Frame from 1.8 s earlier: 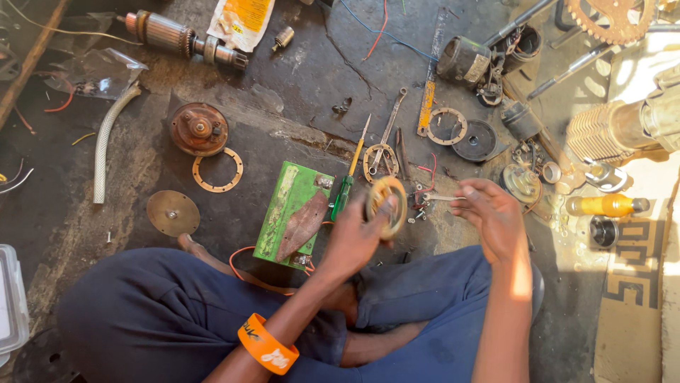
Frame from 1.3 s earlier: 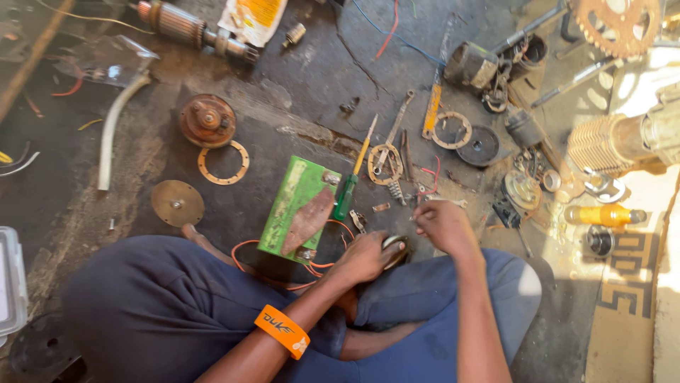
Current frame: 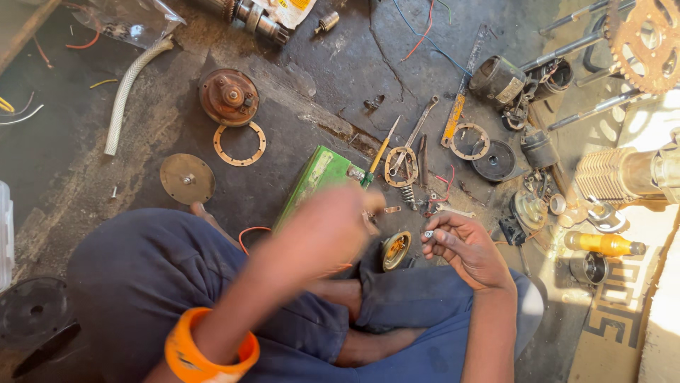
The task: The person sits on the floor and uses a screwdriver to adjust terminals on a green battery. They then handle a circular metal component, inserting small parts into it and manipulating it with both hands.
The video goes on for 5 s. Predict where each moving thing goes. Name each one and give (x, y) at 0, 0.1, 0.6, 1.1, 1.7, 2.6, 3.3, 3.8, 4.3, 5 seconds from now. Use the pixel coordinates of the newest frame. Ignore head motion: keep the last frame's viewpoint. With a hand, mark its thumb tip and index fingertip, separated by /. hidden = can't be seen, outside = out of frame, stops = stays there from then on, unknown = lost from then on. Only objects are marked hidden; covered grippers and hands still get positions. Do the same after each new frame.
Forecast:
reddish-brown sandpaper piece: (334, 212) (334, 212) (333, 215) (339, 213) (341, 213) (338, 212) (343, 208) (340, 211) (349, 206) (347, 198)
small metal contact piece with silver tip: (429, 234) (424, 232) (351, 204) (355, 204) (353, 205) (357, 194) (362, 198) (368, 188) (391, 205) (372, 200)
left hand: (365, 233)/(368, 222) (338, 215)/(360, 181) (347, 211)/(351, 129) (354, 208)/(356, 134) (349, 201)/(354, 131) (344, 207)/(351, 135) (347, 203)/(354, 131) (347, 211)/(353, 135) (351, 210)/(356, 140) (352, 187)/(386, 173)
right hand: (441, 233)/(431, 231) (434, 228)/(424, 228) (358, 210)/(360, 197) (366, 204)/(369, 193) (357, 211)/(360, 198) (359, 210)/(356, 199) (361, 211)/(362, 204) (368, 202)/(370, 198) (399, 205)/(388, 196) (379, 200)/(373, 192)

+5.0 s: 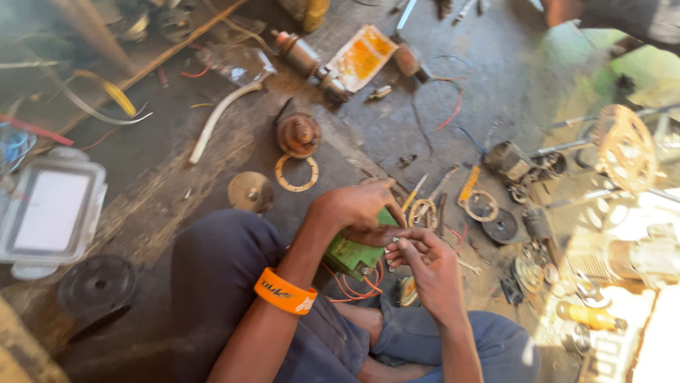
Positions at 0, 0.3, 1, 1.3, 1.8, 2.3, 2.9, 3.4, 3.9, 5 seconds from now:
reddish-brown sandpaper piece: (376, 235) (358, 236) (364, 224) (345, 222) (320, 226) (341, 225) (350, 225) (352, 222) stops
small metal contact piece with silver tip: (394, 242) (384, 223) hidden hidden hidden hidden hidden hidden hidden hidden
left hand: (372, 228)/(404, 221) (348, 239)/(385, 208) (357, 236)/(385, 207) (342, 229)/(369, 209) (325, 229)/(358, 205) (345, 228)/(373, 206) (353, 227)/(381, 205) (351, 230)/(382, 205) (353, 228)/(382, 200) (354, 227)/(384, 198)
right hand: (402, 242)/(395, 234) (390, 227)/(387, 223) (372, 233)/(378, 226) (358, 231)/(359, 220) (340, 230)/(345, 219) (355, 230)/(357, 224) (368, 227)/(369, 221) (364, 228)/(370, 223) (363, 226)/(366, 220) (370, 225)/(372, 219)

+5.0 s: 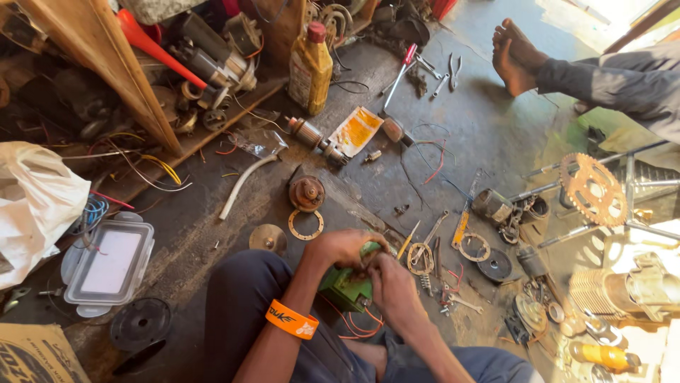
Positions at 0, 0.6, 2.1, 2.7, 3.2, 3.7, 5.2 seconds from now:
round brass-coloured horn housing: (426, 320) (426, 320) (426, 320) (426, 320) (426, 320) (423, 320) (426, 244)
small metal contact piece with silver tip: hidden hidden hidden (527, 371) (520, 377) (440, 313) (466, 261)
left hand: (361, 275)/(386, 246) (358, 278)/(381, 248) (352, 279)/(375, 248) (339, 283)/(371, 253) (346, 280)/(373, 252) (424, 331)/(430, 300) (429, 250)/(425, 226)
right hand: (373, 269)/(375, 264) (375, 270)/(376, 263) (365, 271)/(365, 270) (541, 379)/(532, 376) (533, 380)/(521, 379) (450, 310)/(447, 309) (469, 269)/(475, 258)

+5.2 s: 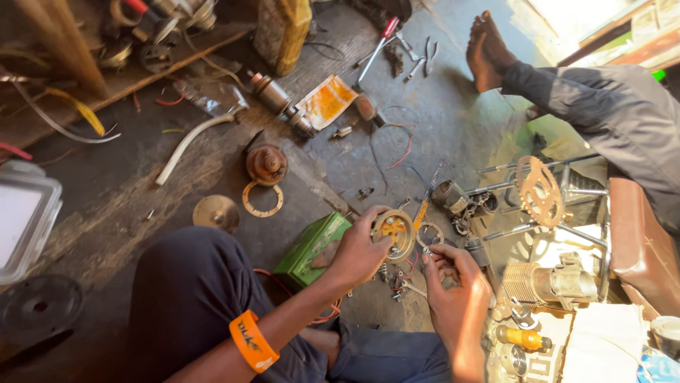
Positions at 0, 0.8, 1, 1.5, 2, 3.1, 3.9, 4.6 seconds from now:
round brass-coloured horn housing: (393, 234) (396, 242) (395, 245) (392, 250) (375, 237) (384, 238) (394, 256) (393, 256)
small metal contact piece with silver tip: (426, 252) (392, 264) (390, 263) hidden hidden hidden (388, 250) (384, 244)
left hand: (390, 237)/(389, 212) (386, 248)/(392, 224) (382, 250)/(390, 227) (383, 237)/(386, 239) (374, 223)/(363, 216) (372, 221)/(380, 218) (390, 237)/(398, 240) (386, 259)/(392, 241)
right hand: (428, 260)/(435, 250) (397, 270)/(400, 260) (396, 267)/(397, 259) (411, 260)/(405, 249) (375, 260)/(374, 249) (400, 277)/(401, 269) (396, 259)/(396, 252) (402, 265)/(405, 256)

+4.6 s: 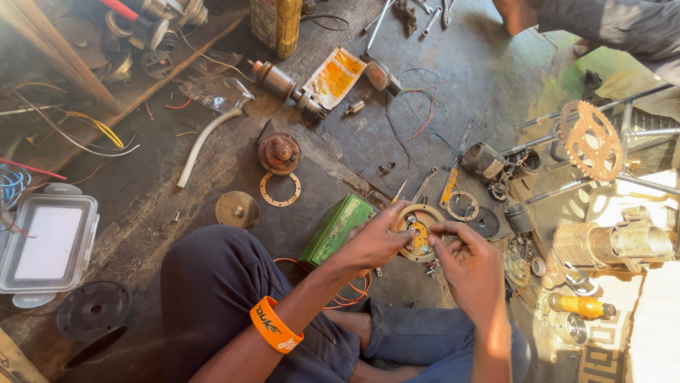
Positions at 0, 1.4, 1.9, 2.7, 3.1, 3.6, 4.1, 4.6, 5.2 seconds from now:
round brass-coloured horn housing: (419, 232) (414, 227) (401, 222) (414, 223) (416, 221) (419, 224) (425, 224) stops
small metal contact piece with silver tip: (411, 219) (403, 215) (390, 209) hidden hidden hidden hidden hidden hidden
left hand: (415, 235)/(420, 215) (410, 229)/(412, 211) (401, 225)/(402, 206) (411, 213)/(414, 209) (413, 209)/(414, 204) (416, 213)/(416, 209) (420, 219)/(421, 213) stops
right hand: (432, 240)/(434, 230) (476, 261)/(477, 253) (435, 271)/(432, 263) (470, 240)/(465, 231) (472, 261)/(462, 254) (471, 250)/(471, 243) (427, 244)/(427, 235) (453, 245)/(450, 225) (434, 235)/(431, 228)

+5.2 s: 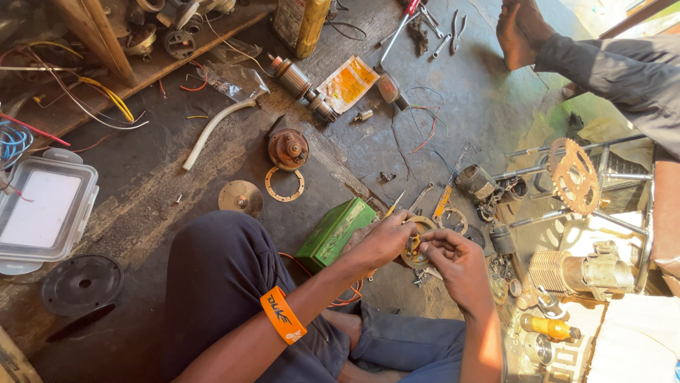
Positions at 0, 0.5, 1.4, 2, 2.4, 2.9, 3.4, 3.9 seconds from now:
round brass-coloured horn housing: (419, 240) (419, 243) (411, 245) (409, 248) (414, 248) (415, 251) (405, 239) (402, 234)
small metal contact piece with silver tip: hidden hidden (405, 230) (405, 232) (407, 232) (410, 236) (398, 223) (394, 219)
left hand: (414, 227)/(418, 226) (421, 229)/(423, 229) (405, 246)/(411, 227) (404, 248)/(410, 228) (412, 251)/(418, 232) (411, 252)/(416, 233) (400, 241)/(409, 223) (405, 230)/(407, 219)
right hand: (425, 248)/(422, 240) (424, 246)/(423, 237) (442, 299)/(435, 293) (416, 308)/(412, 302) (410, 306)/(407, 303) (410, 305)/(406, 301) (427, 289)/(423, 285) (431, 276)/(428, 272)

